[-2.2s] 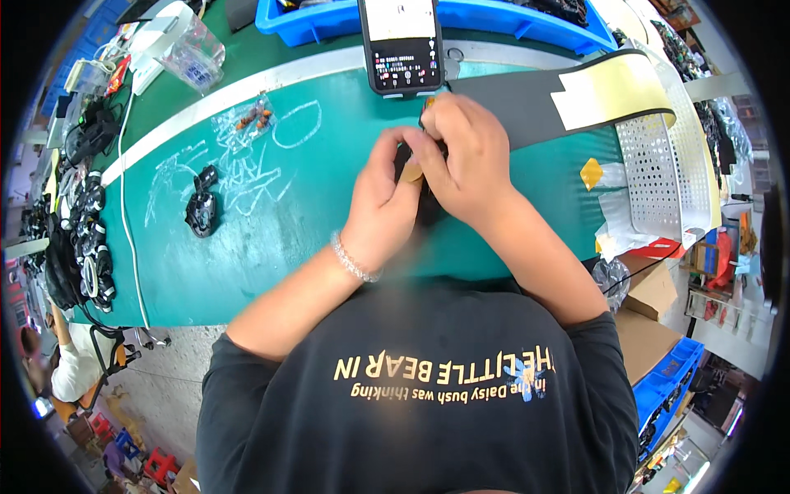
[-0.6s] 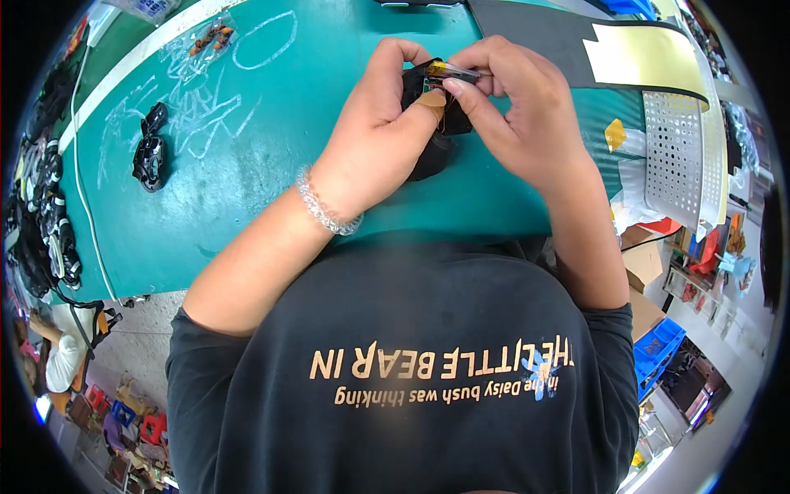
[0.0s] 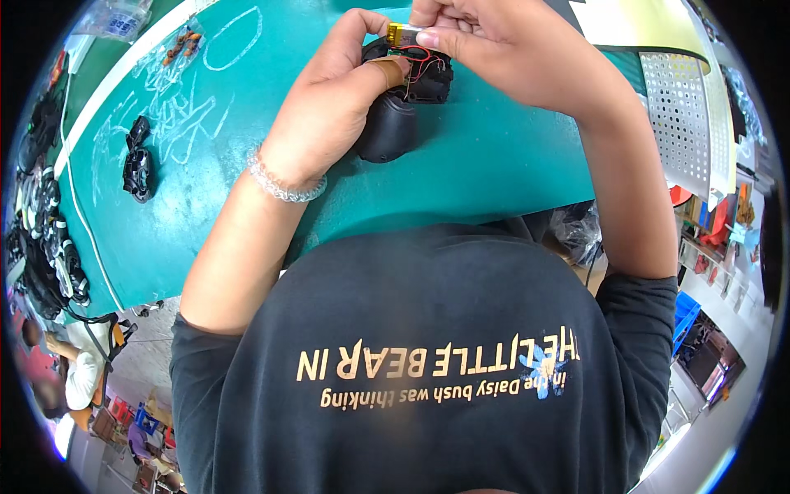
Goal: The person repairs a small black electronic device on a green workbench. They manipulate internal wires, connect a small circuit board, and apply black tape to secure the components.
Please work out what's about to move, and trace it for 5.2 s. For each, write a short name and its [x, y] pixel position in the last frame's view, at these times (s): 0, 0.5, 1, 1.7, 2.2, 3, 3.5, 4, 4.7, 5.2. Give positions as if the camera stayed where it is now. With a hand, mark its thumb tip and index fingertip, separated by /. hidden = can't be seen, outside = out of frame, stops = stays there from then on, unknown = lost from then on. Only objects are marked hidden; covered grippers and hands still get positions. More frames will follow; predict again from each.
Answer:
black plastic device housing with wired battery: [402, 96] [397, 95] [411, 101] [429, 128] [427, 113] [438, 124] [416, 129] [411, 121] [480, 125] [707, 144]
left hand: [408, 60]/[409, 40] [404, 58]/[406, 37] [432, 90]/[439, 63] [430, 137]/[446, 123] [428, 124]/[444, 100] [442, 129]/[456, 103] [445, 108]/[438, 107] [430, 105]/[441, 88] [439, 142]/[474, 90] [438, 86]/[464, 94]
right hand: [431, 36]/[444, 28] [422, 56]/[426, 46] [429, 66]/[443, 41] [437, 145]/[454, 97] [446, 115]/[450, 73] [435, 132]/[436, 83] [439, 98]/[450, 77] [430, 86]/[427, 63] [503, 127]/[507, 87] [715, 150]/[715, 139]

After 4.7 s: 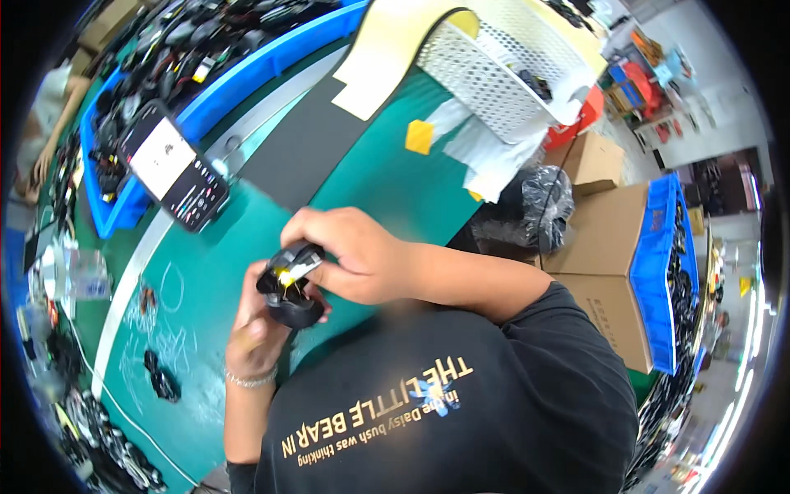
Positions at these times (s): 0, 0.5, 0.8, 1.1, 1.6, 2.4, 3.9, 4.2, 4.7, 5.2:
black plastic device housing with wired battery: [290, 287] [542, 64] hidden hidden hidden hidden hidden hidden hidden hidden
black plastic device housing with wired battery: hidden hidden hidden [297, 4] outside [282, 234] [262, 266] [272, 266] [265, 255] [261, 253]
left hand: [260, 322]/[282, 263] [271, 270]/[298, 253] [274, 270]/[296, 252] [266, 263]/[296, 249] [263, 260]/[298, 248] [255, 295]/[297, 264] [247, 265]/[244, 261] [270, 274]/[251, 265] [242, 270]/[210, 256] [274, 270]/[251, 245]
right hand: [308, 272]/[292, 249] [550, 60]/[545, 50] [507, 15]/outside [303, 17]/outside outside [268, 141]/[238, 201] [309, 299]/[291, 271] [276, 261]/[267, 250] [261, 228]/[271, 226] [263, 233]/[268, 222]

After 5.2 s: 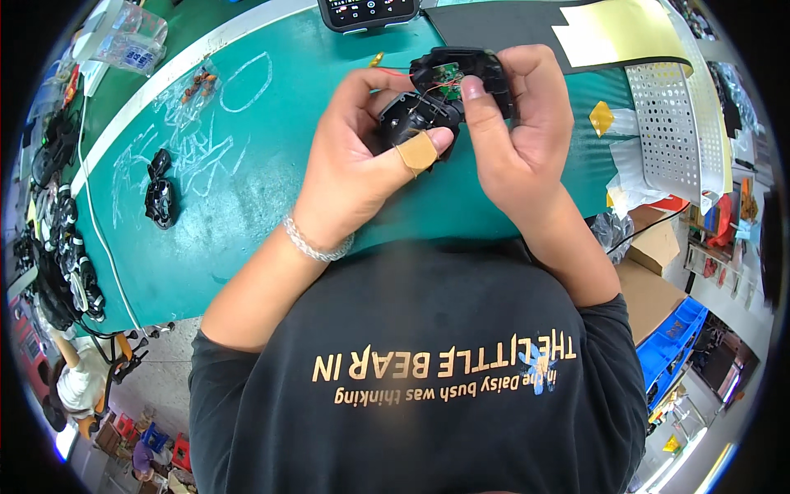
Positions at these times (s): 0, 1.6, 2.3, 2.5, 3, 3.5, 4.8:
black plastic device housing with wired battery: [442, 101] [415, 112] [429, 135] [428, 120] [441, 99] [425, 140] [481, 215]
left hand: [453, 131]/[418, 86] [415, 118]/[413, 110] [442, 150]/[423, 133] [429, 139]/[403, 110] [440, 139]/[417, 109] [440, 133]/[441, 121] [461, 216]/[490, 203]
right hand: [466, 83]/[486, 77] [459, 98]/[463, 84] [439, 110]/[433, 98] [444, 91]/[445, 72] [450, 53]/[455, 30] [476, 55]/[453, 34] [292, 99]/[296, 87]

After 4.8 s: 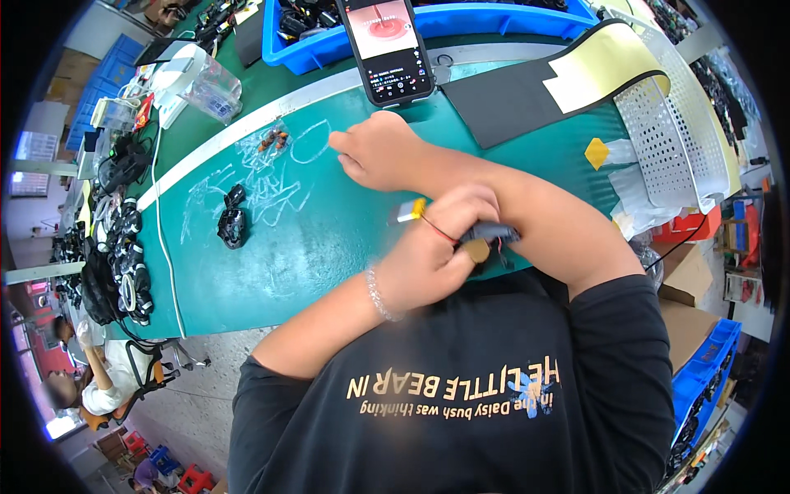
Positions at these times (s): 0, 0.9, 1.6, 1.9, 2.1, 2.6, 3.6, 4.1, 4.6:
black plastic device housing with wired battery: [490, 240] [422, 181] [440, 193] [430, 185] [427, 184] [421, 178] [427, 182] [437, 190] [427, 185]
left hand: [475, 242]/[495, 228] [422, 160]/[425, 153] [443, 188]/[444, 167] [434, 176]/[430, 162] [431, 174]/[429, 161] [425, 168]/[423, 154] [430, 177]/[429, 162] [431, 193]/[437, 176] [425, 175]/[419, 162]

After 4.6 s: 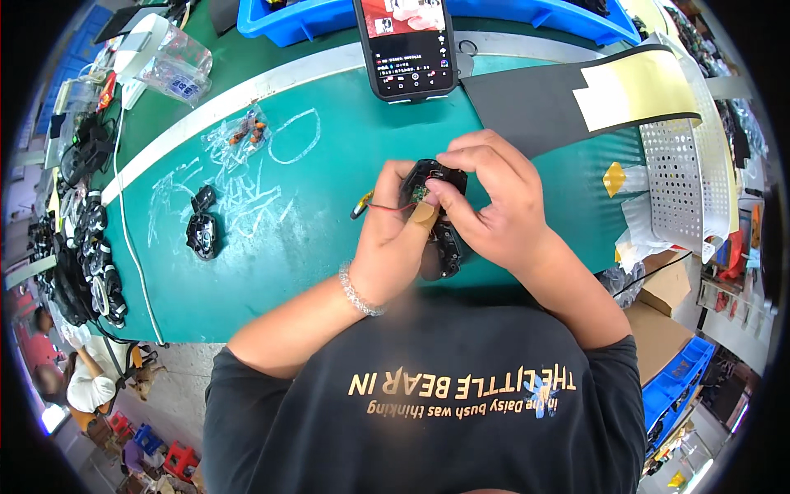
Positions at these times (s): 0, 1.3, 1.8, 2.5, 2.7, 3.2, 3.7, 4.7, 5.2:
black plastic device housing with wired battery: [438, 210] [452, 228] [445, 218] [445, 213] [435, 212] [448, 209] [462, 219] [469, 246] [473, 259]
left hand: [437, 196]/[431, 177] [449, 227]/[444, 209] [447, 209]/[435, 188] [447, 198]/[439, 174] [443, 196]/[432, 175] [458, 198]/[449, 174] [465, 221]/[469, 204] [468, 291]/[495, 264] [459, 258]/[479, 240]
right hand: [439, 181]/[450, 163] [466, 215]/[455, 204] [457, 196]/[469, 176] [452, 185]/[463, 158] [566, 372]/[603, 309] outside [564, 182]/[534, 127] [409, 274]/[409, 255] [505, 197]/[504, 196]

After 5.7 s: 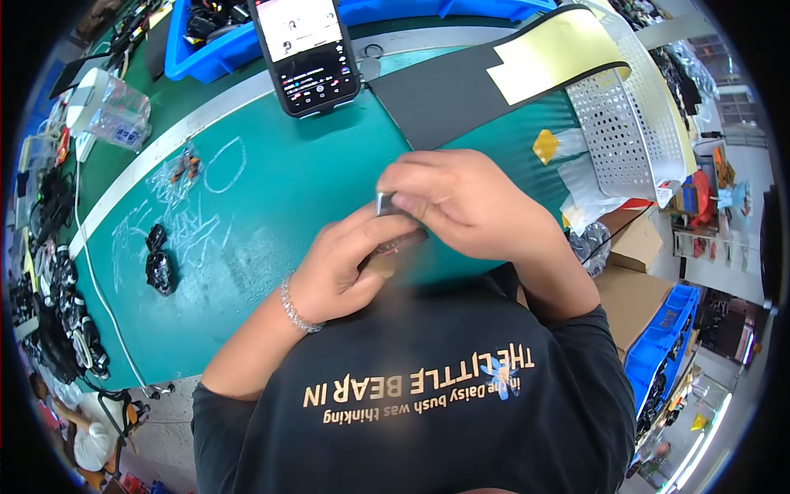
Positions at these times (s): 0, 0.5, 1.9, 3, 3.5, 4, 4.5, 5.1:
black plastic device housing with wired battery: [401, 245] [394, 229] [390, 227] [402, 240] [405, 240] [406, 245] [418, 254] [417, 261]
black foam tape strip: hidden hidden hidden [393, 198] [396, 197] [397, 205] [415, 215] [399, 222]
left hand: [377, 257]/[413, 227] [375, 241]/[402, 199] [365, 238]/[395, 196] [384, 243]/[412, 208] [378, 245]/[404, 216] [393, 245]/[403, 230] [396, 262]/[409, 252] [388, 262]/[428, 239]
right hand: [402, 200]/[396, 197] [500, 65]/[522, 64] [494, 56]/[501, 57] [392, 198]/[394, 181] [387, 205]/[389, 181] [386, 211]/[383, 199] [396, 228]/[402, 218] [406, 219]/[407, 203]

